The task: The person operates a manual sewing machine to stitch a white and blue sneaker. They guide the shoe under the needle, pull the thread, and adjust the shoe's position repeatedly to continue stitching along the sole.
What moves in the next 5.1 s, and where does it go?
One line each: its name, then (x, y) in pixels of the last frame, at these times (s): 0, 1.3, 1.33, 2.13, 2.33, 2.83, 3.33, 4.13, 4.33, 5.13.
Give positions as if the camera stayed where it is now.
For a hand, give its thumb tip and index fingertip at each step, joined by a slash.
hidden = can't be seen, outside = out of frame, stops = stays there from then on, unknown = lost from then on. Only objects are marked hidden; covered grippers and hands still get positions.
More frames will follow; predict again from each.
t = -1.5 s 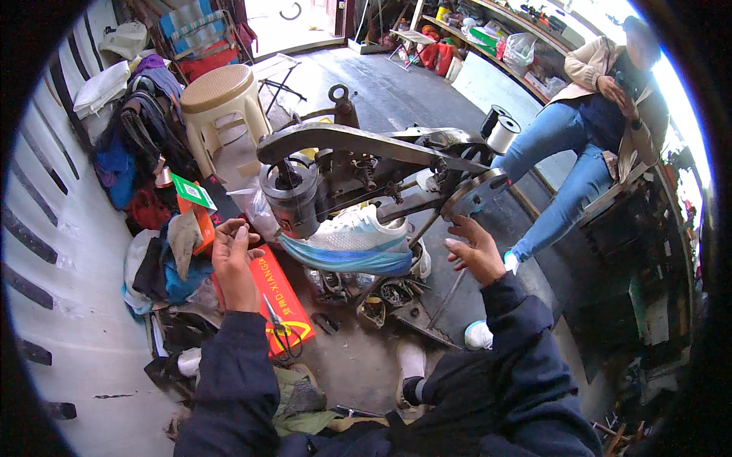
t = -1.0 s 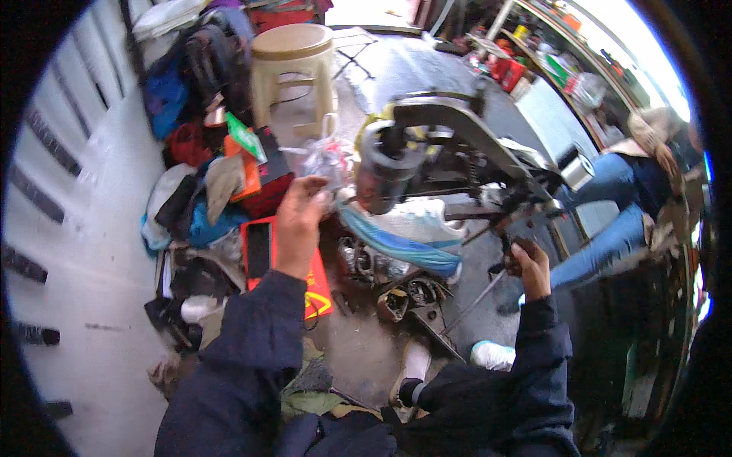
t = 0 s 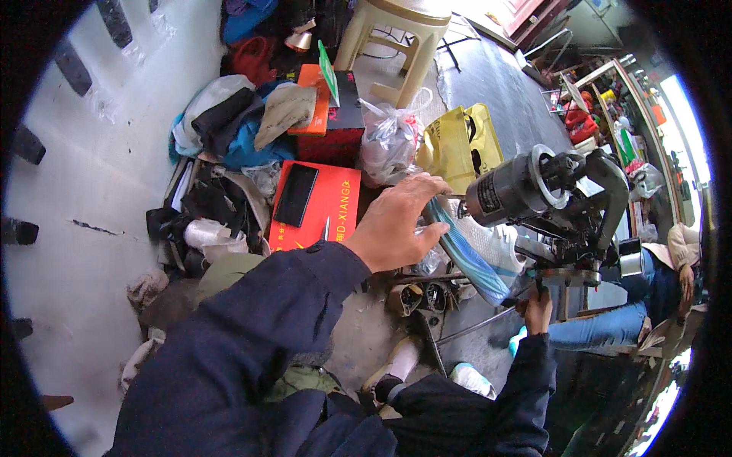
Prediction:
sewing machine's metal crank wheel: (563, 276) (565, 275) (565, 275) (579, 275) stops
left hand: (440, 227)/(446, 190) (447, 252)/(447, 175) (450, 254)/(449, 174) (466, 235)/(460, 198) (463, 235)/(457, 203) (471, 242)/(460, 200) (463, 247)/(461, 189) (457, 243)/(462, 179) (456, 242)/(465, 175) (476, 240)/(473, 191)
right hand: (533, 288)/(531, 290) (524, 295)/(525, 300) (524, 297)/(524, 303) (582, 278)/(569, 257) (593, 270)/(582, 243) (591, 245)/(578, 218) (562, 250)/(548, 229) (580, 257)/(565, 245) (582, 260)/(567, 246) (558, 297)/(554, 290)

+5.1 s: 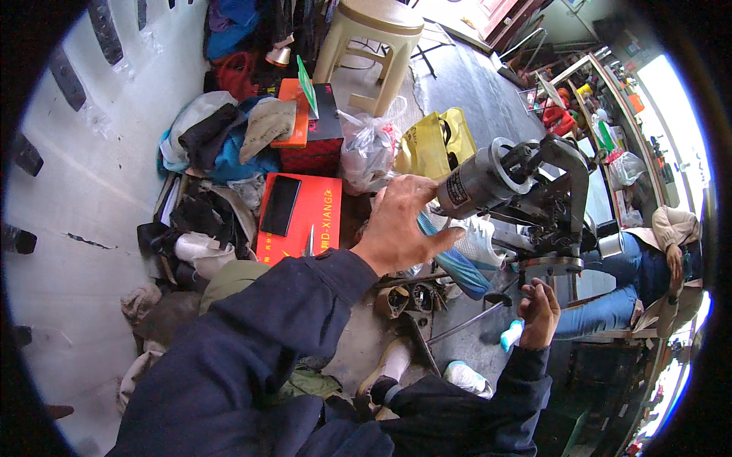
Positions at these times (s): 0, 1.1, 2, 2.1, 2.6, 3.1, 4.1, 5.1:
left hand: (453, 235)/(447, 190) (430, 251)/(423, 178) (437, 249)/(430, 190) (439, 248)/(431, 191) (442, 248)/(433, 196) (442, 250)/(432, 198) (440, 229)/(433, 190) (423, 215)/(428, 195)
right hand: (542, 286)/(537, 279) (569, 279)/(568, 278) (544, 278)/(541, 279) (524, 277)/(520, 278) (559, 275)/(557, 277) (572, 273)/(568, 275) (515, 281)/(514, 279) (541, 278)/(536, 275)

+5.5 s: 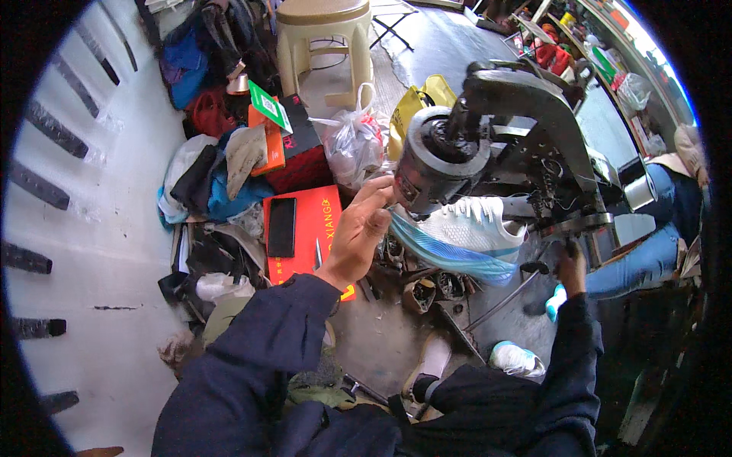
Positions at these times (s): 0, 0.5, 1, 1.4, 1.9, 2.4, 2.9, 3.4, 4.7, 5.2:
white and blue sneaker: (460, 236) (458, 238) (454, 236) (455, 234) (459, 235) (445, 235) (442, 232) (438, 232) (338, 219) (348, 215)
left hand: (388, 212)/(409, 188) (372, 184)/(398, 185) (358, 185)/(385, 176) (359, 188)/(388, 183) (418, 237)/(408, 199) (417, 239)/(411, 204) (406, 229)/(394, 185) (395, 214)/(392, 191) (289, 150)/(297, 144) (281, 155)/(294, 148)
right hand: (565, 242)/(563, 241) (536, 247)/(536, 246) (561, 235)/(555, 239) (612, 222)/(597, 232) (527, 204)/(523, 186) (479, 199)/(487, 187) (488, 211)/(498, 203) (490, 235)/(495, 219) (412, 266)/(409, 236) (441, 244)/(433, 235)

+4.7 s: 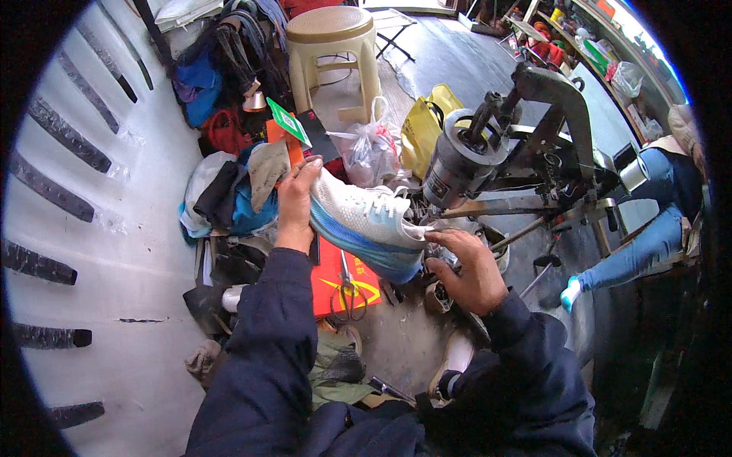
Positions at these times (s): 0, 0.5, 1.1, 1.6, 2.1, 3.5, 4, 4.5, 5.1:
white and blue sneaker: (366, 223) (373, 220) (375, 221) (401, 221) (428, 221) (460, 228) (476, 229) stops
left hand: (316, 161)/(321, 156) (308, 167)/(319, 160) (317, 167)/(326, 159) (341, 164)/(348, 162) (367, 169)/(375, 166) (412, 192)/(420, 179) (422, 192)/(428, 182) (427, 201)/(430, 176) (432, 201)/(433, 179)
right hand: (437, 262)/(432, 235) (462, 239)/(453, 232) (440, 247)/(432, 223) (452, 236)/(445, 226) (478, 228)/(473, 224) (503, 220)/(505, 229) (517, 213)/(522, 212) (514, 210)/(517, 213) (515, 196)/(521, 192)

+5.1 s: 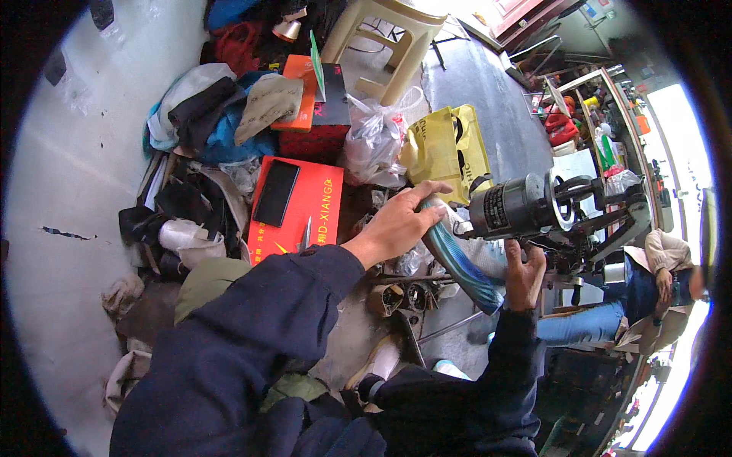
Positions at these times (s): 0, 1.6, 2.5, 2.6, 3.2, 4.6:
thin sewing thread: hidden (492, 238) (463, 260) (462, 259) (449, 233) (460, 241)
left hand: (440, 213)/(448, 192) (463, 223)/(466, 204) (440, 227)/(439, 221) (439, 234)/(438, 228) (433, 230)/(425, 225) (464, 228)/(465, 223)
right hand: (510, 241)/(512, 239) (531, 279)/(524, 276) (482, 278)/(471, 270) (478, 277)/(467, 267) (457, 240)/(440, 219) (433, 243)/(423, 237)

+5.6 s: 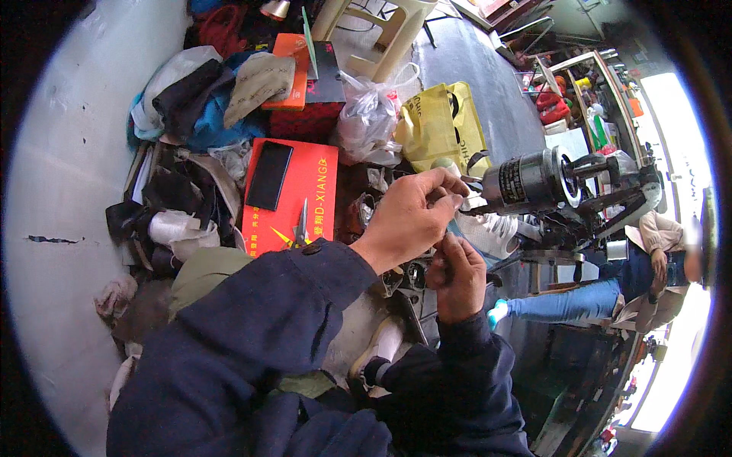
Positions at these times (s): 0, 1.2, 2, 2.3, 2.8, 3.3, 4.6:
thin sewing thread: (456, 217) (466, 220) (461, 223) (479, 227) (478, 222) (432, 226) (430, 242)
left hand: (459, 198)/(463, 199) (466, 205)/(468, 197) (442, 191)/(437, 190) (436, 192)/(430, 190) (427, 192)/(422, 193) (393, 206)/(391, 207) (436, 232)/(434, 242)
right hand: (452, 234)/(438, 243) (456, 239)/(443, 247) (473, 242)/(457, 248) (526, 263)/(521, 247) (517, 251)/(527, 245) (466, 261)/(460, 250) (412, 271)/(406, 275)

